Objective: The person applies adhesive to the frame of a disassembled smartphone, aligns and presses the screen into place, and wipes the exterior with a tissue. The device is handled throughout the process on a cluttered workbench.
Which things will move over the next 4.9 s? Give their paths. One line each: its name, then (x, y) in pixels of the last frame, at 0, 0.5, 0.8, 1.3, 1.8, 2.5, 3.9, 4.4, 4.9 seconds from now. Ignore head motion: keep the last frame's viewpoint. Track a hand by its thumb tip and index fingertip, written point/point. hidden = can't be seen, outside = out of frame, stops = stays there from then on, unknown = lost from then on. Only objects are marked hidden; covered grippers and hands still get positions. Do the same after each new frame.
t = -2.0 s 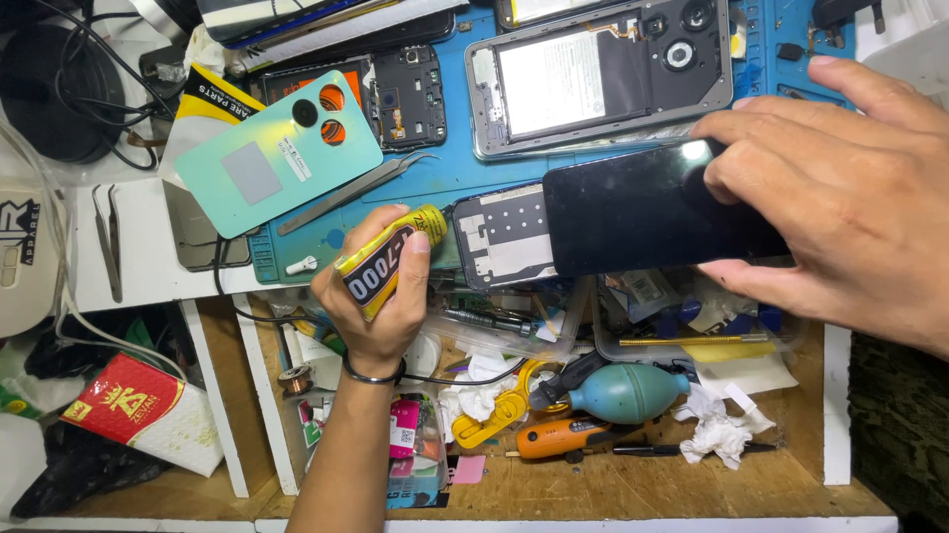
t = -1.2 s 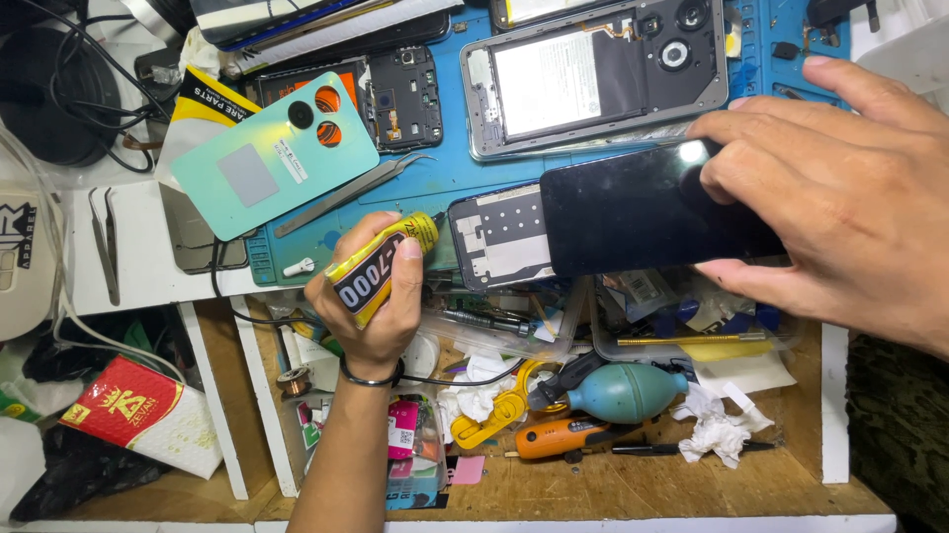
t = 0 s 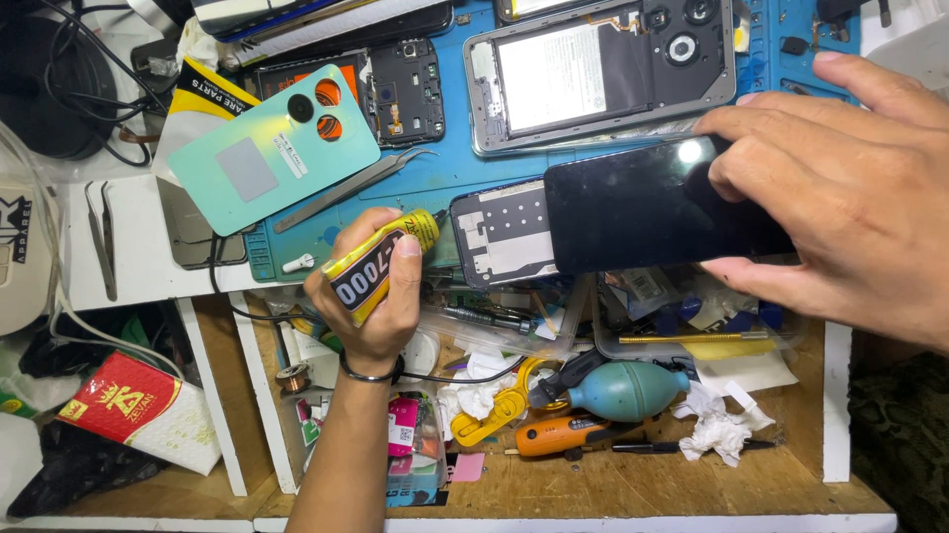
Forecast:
left hand: (404, 240)/(393, 217) (405, 244)/(395, 221) (403, 245)/(394, 221) (401, 249)/(397, 227) (403, 245)/(395, 221) (403, 245)/(394, 221) (402, 254)/(401, 237) stops

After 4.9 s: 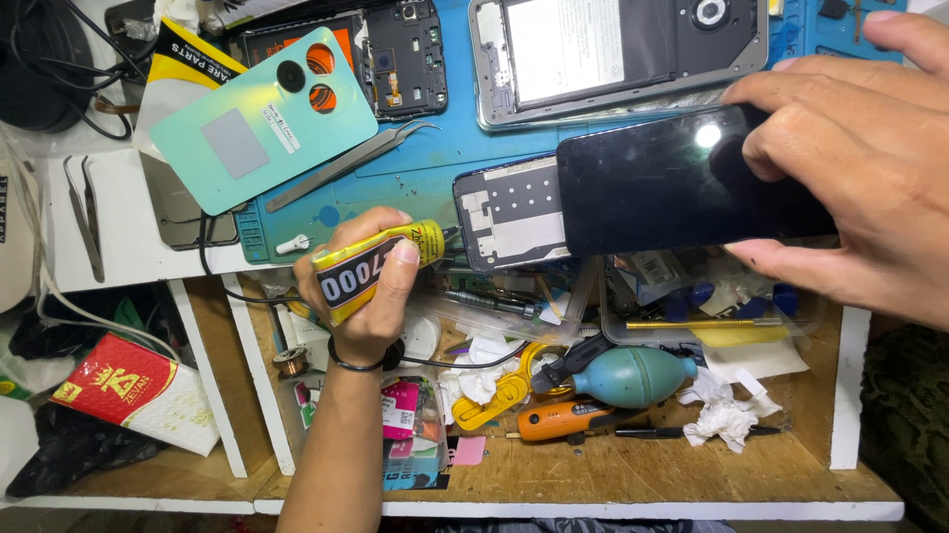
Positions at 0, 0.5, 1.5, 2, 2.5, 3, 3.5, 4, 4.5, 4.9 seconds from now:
yellow T-7000 glue tube: (377, 266) (377, 270) (380, 279) (382, 283) (385, 286) (393, 287) (394, 289) (326, 297) (481, 364) (507, 360)
left hand: (401, 244)/(404, 224) (402, 250)/(406, 231) (408, 262)/(413, 242) (410, 266)/(416, 248) (414, 271)/(420, 254) (421, 271)/(429, 256) (425, 274)/(433, 258) (350, 293)/(353, 265) (505, 352)/(482, 308) (531, 350)/(504, 314)

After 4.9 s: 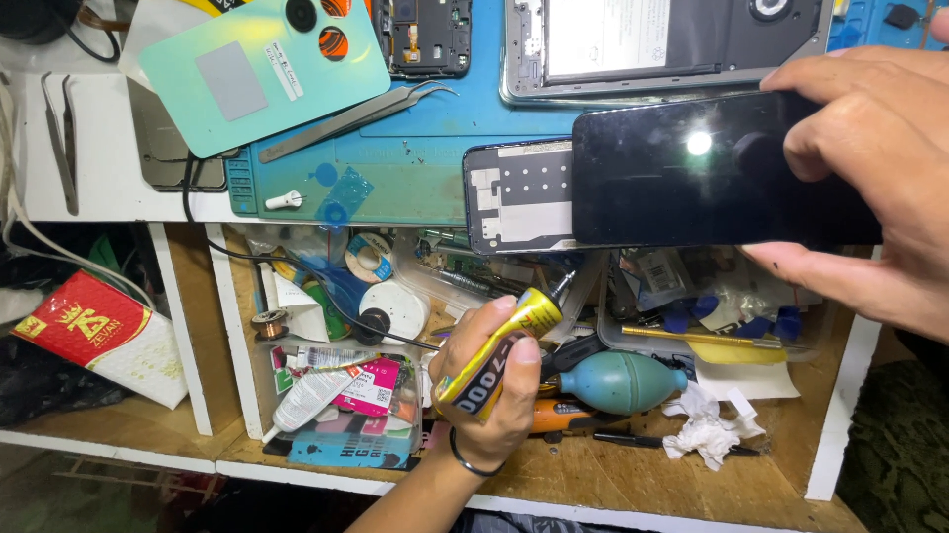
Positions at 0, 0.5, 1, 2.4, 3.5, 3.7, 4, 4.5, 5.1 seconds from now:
yellow T-7000 glue tube: (495, 352) (450, 354) (492, 349) (494, 332) (481, 333) (476, 333) (472, 334) (467, 335) (459, 335)
left hand: (522, 345)/(499, 304) (476, 344)/(453, 304) (519, 348)/(501, 309) (517, 322)/(499, 292) (501, 321)/(481, 289) (496, 322)/(477, 289) (492, 324)/(473, 290) (489, 325)/(470, 291) (480, 323)/(460, 290)
right hand: (747, 247)/(817, 178) (757, 237)/(818, 172) (754, 235)/(815, 167) stops

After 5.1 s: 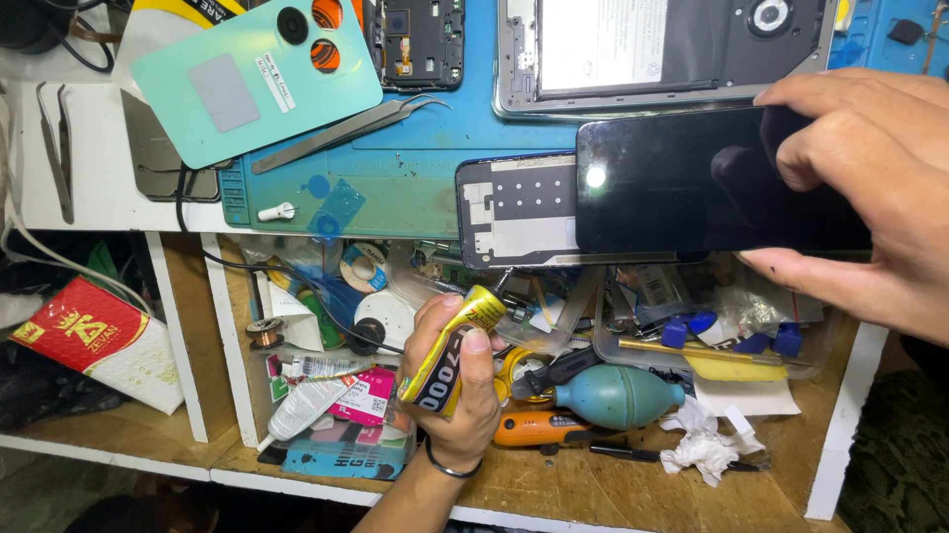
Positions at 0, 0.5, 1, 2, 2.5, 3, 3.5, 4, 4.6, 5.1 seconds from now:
yellow T-7000 glue tube: (451, 351) (441, 352) (433, 353) (421, 353) (414, 353) (412, 350) (409, 348) (417, 352) stops
left hand: (472, 339)/(453, 305) (463, 339)/(442, 307) (455, 340)/(432, 307) (441, 341)/(420, 310) (435, 339)/(414, 310) (432, 338)/(409, 310) (430, 333)/(408, 304) (437, 339)/(417, 308) stops

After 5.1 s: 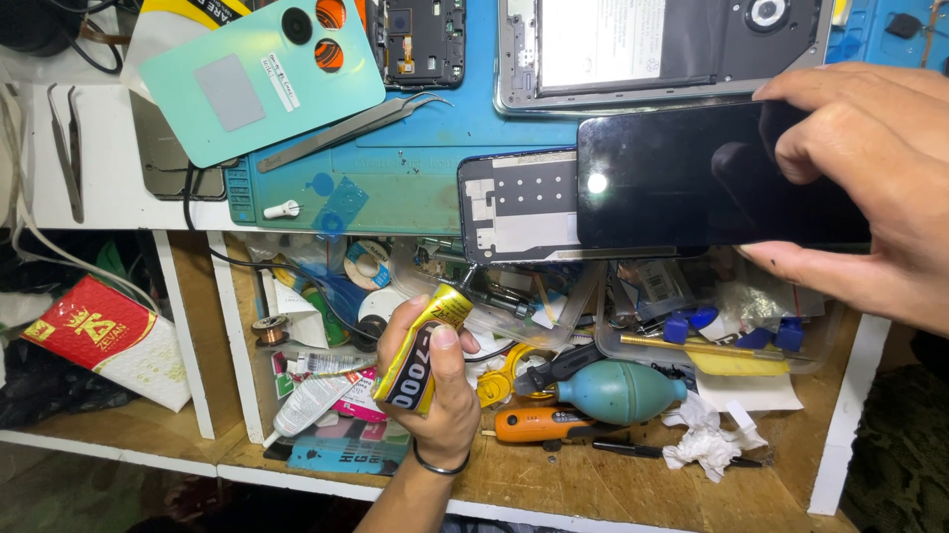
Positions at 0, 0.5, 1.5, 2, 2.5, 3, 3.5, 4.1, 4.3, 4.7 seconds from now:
yellow T-7000 glue tube: (423, 348) (413, 347) (332, 326) outside outside (310, 207) (343, 201) (355, 201) stops
left hand: (442, 333)/(421, 303) (435, 333)/(411, 305) (356, 321)/(333, 281) outside outside (345, 200)/(347, 150) (377, 184)/(377, 155) (386, 184)/(390, 158) (387, 186)/(393, 163) (385, 189)/(394, 166)

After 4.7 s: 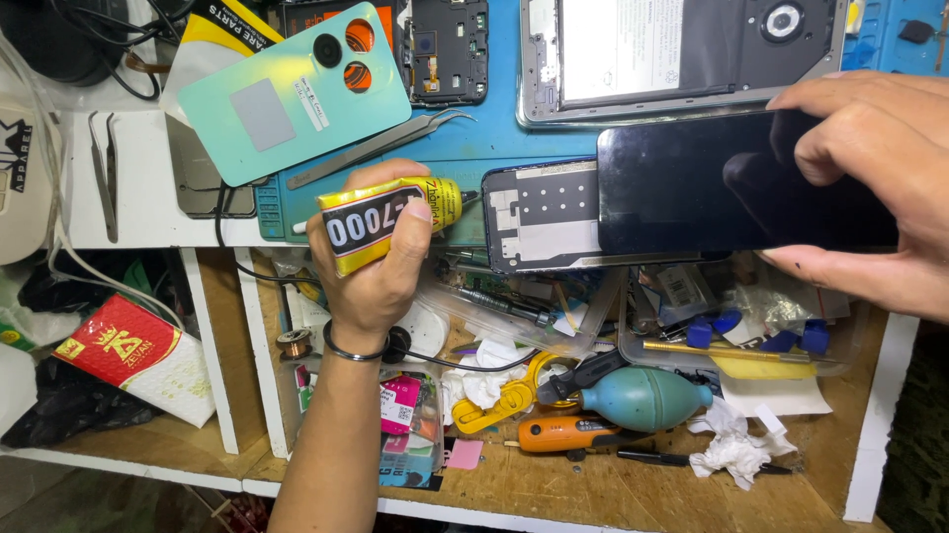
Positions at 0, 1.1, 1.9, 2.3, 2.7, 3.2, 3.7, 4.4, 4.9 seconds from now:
yellow T-7000 glue tube: (389, 219) (389, 218) (392, 229) (395, 236) (395, 240) (393, 235) (395, 245) stops
left hand: (416, 203)/(422, 181) (416, 201)/(424, 180) (421, 217)/(431, 197) (421, 224)/(432, 207) (423, 230)/(434, 215) (419, 222)/(427, 203) (423, 234)/(402, 233) (422, 232)/(414, 231) (422, 240)/(422, 234)

